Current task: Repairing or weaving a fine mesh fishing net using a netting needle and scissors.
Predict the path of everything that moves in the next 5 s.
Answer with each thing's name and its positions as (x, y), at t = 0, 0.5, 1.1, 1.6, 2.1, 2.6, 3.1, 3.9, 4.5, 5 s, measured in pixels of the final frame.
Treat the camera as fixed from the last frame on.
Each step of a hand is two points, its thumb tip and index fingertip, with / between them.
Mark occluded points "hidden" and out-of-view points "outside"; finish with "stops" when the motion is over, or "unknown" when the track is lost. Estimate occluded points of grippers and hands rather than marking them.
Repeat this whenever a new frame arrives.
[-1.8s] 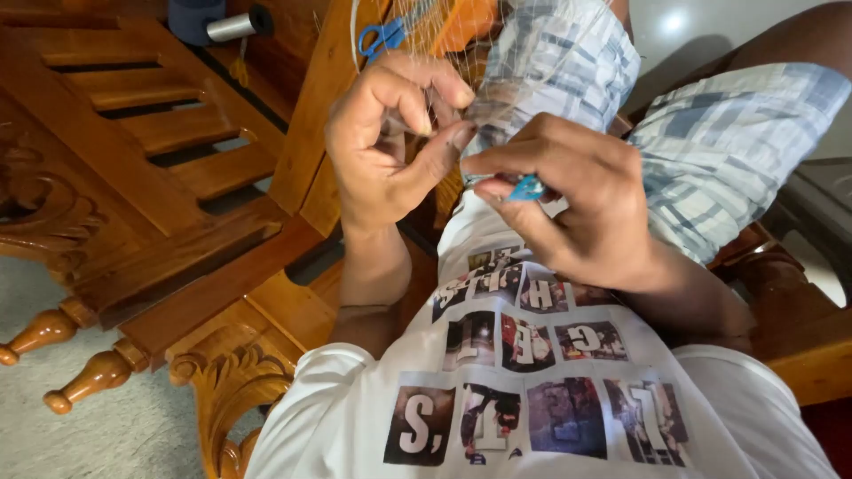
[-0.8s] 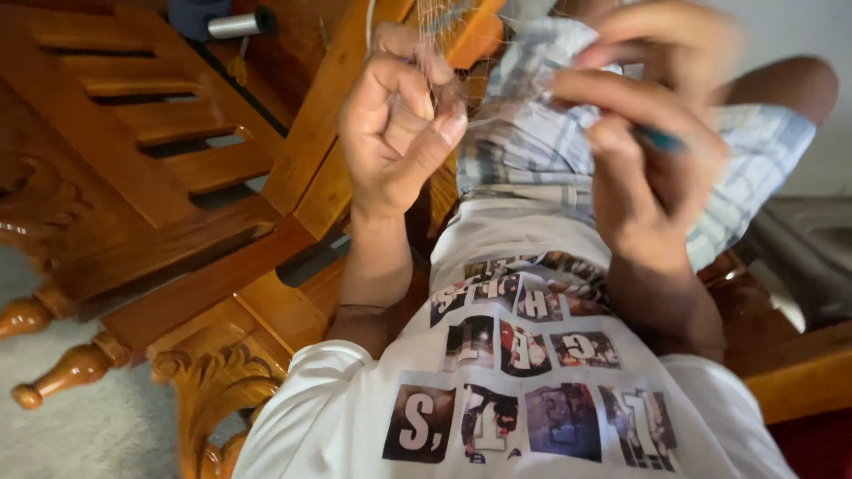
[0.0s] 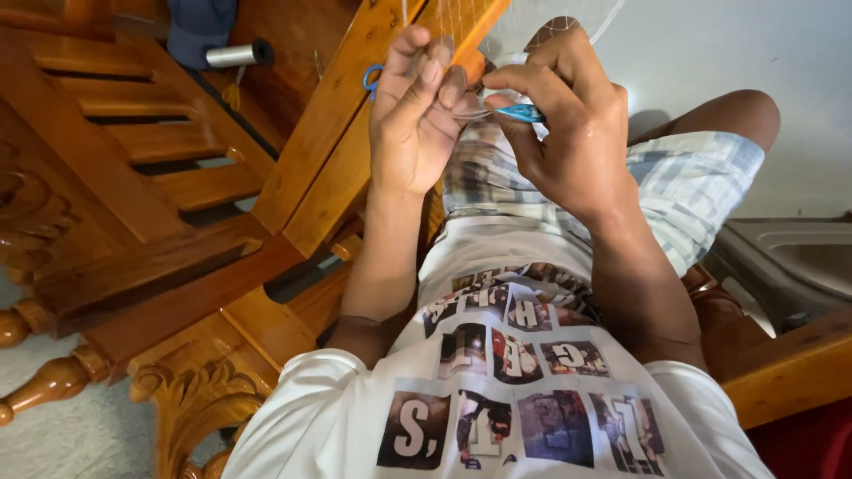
blue netting needle: (527, 114) (531, 143) (591, 268) (519, 230) (547, 174) (580, 109) (470, 112) (462, 168) (433, 82) (436, 86)
fine mesh fishing net: (450, 27) (464, 67) (458, 80) (436, 52) (467, 10) (469, 61) (438, 68) (446, 83) (408, 10) outside
left hand: (436, 71)/(426, 42) (444, 117)/(442, 118) (477, 166)/(436, 162) (442, 121)/(402, 135) (481, 127)/(440, 120) (458, 142)/(420, 125) (454, 194)/(430, 142) (391, 248)/(429, 171) (389, 144)/(379, 129) (388, 178)/(410, 98)
right hand: (498, 87)/(493, 79) (503, 112)/(499, 106) (545, 202)/(544, 200) (483, 223)/(498, 222) (505, 228)/(505, 157) (580, 120)/(550, 114) (472, 101)/(477, 91) (460, 187)/(451, 167) (315, 209)/(312, 177) (468, 74)/(451, 64)

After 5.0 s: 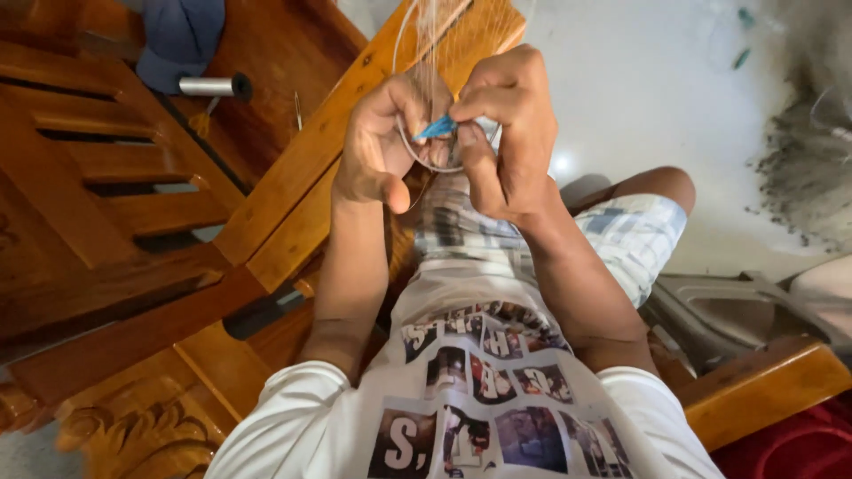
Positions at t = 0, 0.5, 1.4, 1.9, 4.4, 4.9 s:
blue netting needle: (445, 126) (425, 116) (498, 166) (533, 190) (631, 156) (567, 131)
fine mesh fishing net: (439, 47) (421, 9) (431, 32) (444, 47) (453, 147) (424, 120)
left hand: (393, 204)/(415, 135) (362, 190)/(399, 113) (452, 187)/(401, 131) (469, 210)/(414, 142) (453, 176)/(411, 178) (432, 135)/(399, 166)
right hand: (475, 119)/(460, 109) (432, 115)/(398, 85) (470, 309)/(416, 278) (548, 202)/(525, 189) (571, 181)/(561, 181) (693, 169)/(696, 206)

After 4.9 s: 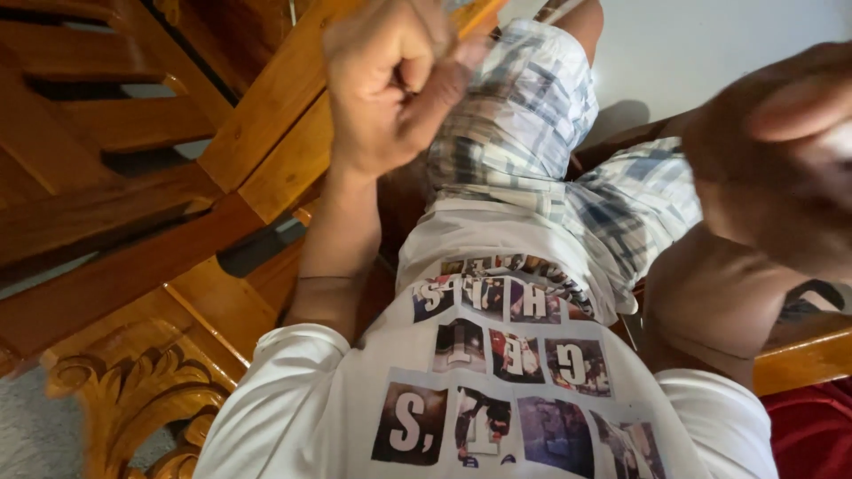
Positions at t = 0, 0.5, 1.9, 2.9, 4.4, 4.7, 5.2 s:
blue netting needle: (646, 50) (584, 22) (598, 169) (596, 64) (551, 28) (599, 86) (696, 36)
blue-handled scissors: hidden (438, 18) (550, 182) (572, 123) (481, 92) (508, 123) (584, 66)
fine mesh fishing net: (459, 20) hidden (524, 26) outside outside outside outside
left hand: (468, 44)/(420, 86) outside/(363, 35) (509, 125)/(477, 115) (493, 87)/(455, 82) (363, 2)/outside outside outside
right hand: (835, 124)/(824, 178) (545, 35)/(546, 40) (526, 167)/(523, 149) (493, 94)/(493, 66) (508, 12)/outside (556, 72)/(545, 70) (638, 13)/(617, 19)

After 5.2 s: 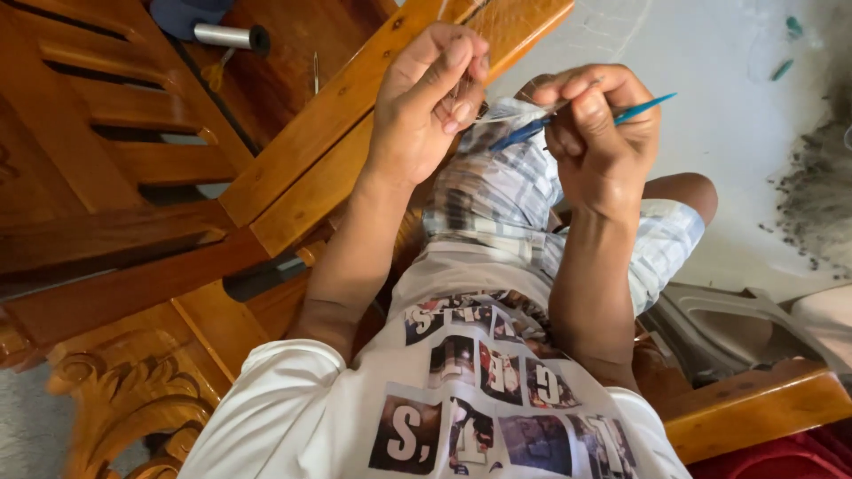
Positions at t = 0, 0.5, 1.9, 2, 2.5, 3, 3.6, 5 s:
blue netting needle: (628, 113) (633, 139) (571, 178) (574, 174) (566, 162) (536, 185) (521, 72) (820, 122)
blue-handled scissors: (538, 125) (551, 151) (528, 182) (531, 182) (528, 177) (504, 122) (446, 78) (427, 87)
fine mesh fishing net: (513, 33) (539, 69) (499, 93) (499, 88) (491, 85) (489, 89) (327, 62) outside
left hand: (458, 53)/(477, 53) (469, 107)/(477, 72) (484, 153)/(500, 123) (484, 152)/(501, 121) (478, 148)/(489, 112) (474, 150)/(488, 115) (256, 42)/(237, 49) unknown
right hand: (584, 95)/(571, 100) (599, 122)/(586, 127) (497, 151)/(516, 142) (496, 147)/(513, 135) (498, 134)/(505, 121) (501, 129)/(515, 114) (499, 58)/(504, 69) (781, 63)/(779, 56)

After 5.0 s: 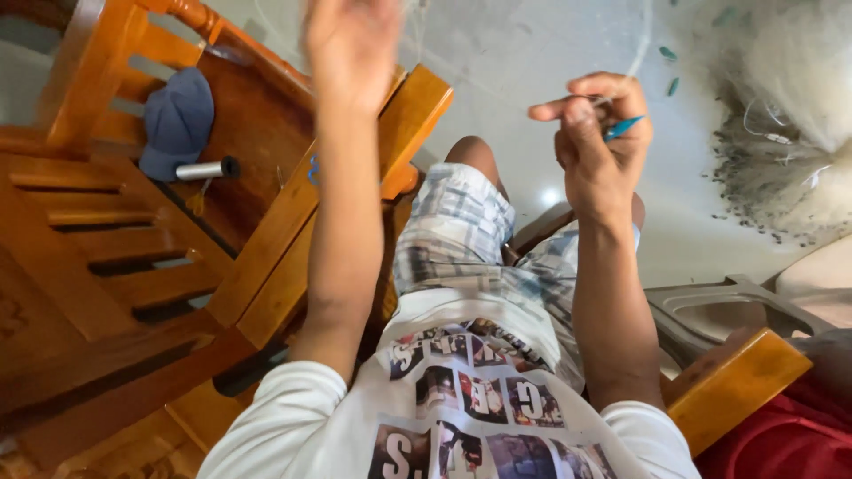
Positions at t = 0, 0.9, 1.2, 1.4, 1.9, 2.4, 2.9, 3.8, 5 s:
blue netting needle: (619, 129) (592, 151) (589, 155) (559, 158) (424, 146) (472, 142) (453, 173) (456, 209) (398, 180)
fine mesh fishing net: (433, 27) (419, 155) (403, 158) (361, 164) (347, 153) (374, 155) (359, 180) (344, 198) (322, 162)
right hand: (575, 97)/(572, 93) (601, 117)/(587, 112) (604, 128)/(584, 133) (580, 146)/(544, 123) (376, 150)/(373, 146) (435, 137)/(436, 131) (405, 211)/(406, 169) (410, 214)/(412, 211) (341, 194)/(346, 183)

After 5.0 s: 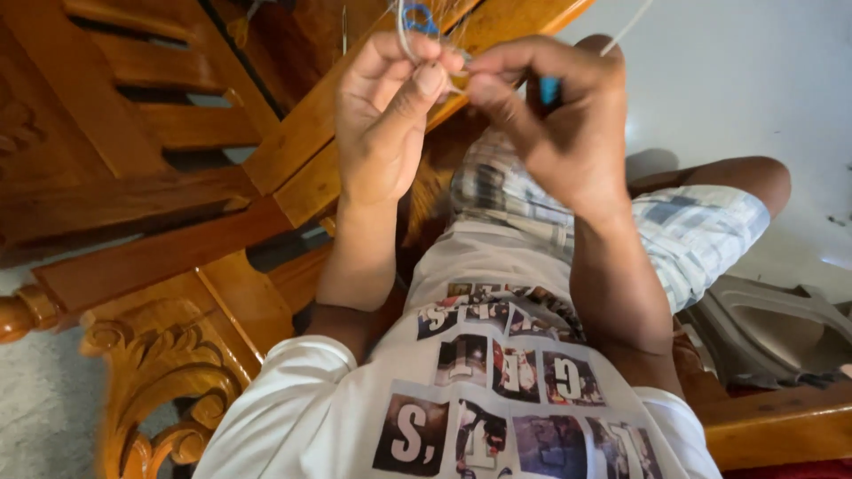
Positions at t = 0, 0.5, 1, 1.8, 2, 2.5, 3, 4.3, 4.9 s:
blue netting needle: (549, 88) (560, 81) (543, 87) (565, 101) (566, 98) (497, 94) (488, 109) (579, 82) (592, 107)
fine mesh fishing net: (446, 27) (449, 64) (452, 70) (495, 67) (485, 44) (415, 23) (407, 42) outside (489, 19)
left hand: (436, 78)/(431, 54) (428, 78)/(424, 57) (428, 82)/(425, 61) (489, 63)/(494, 35) (471, 63)/(471, 41) (412, 85)/(400, 69) (406, 104)/(385, 87) (460, 83)/(416, 83) (484, 98)/(430, 106)
right hand: (460, 87)/(468, 71) (488, 77)/(487, 82) (479, 75)/(481, 90) (506, 83)/(512, 88) (502, 78)/(512, 85) (448, 82)/(458, 85) (458, 107)/(463, 110) (503, 69)/(493, 62) (523, 93)/(516, 91)

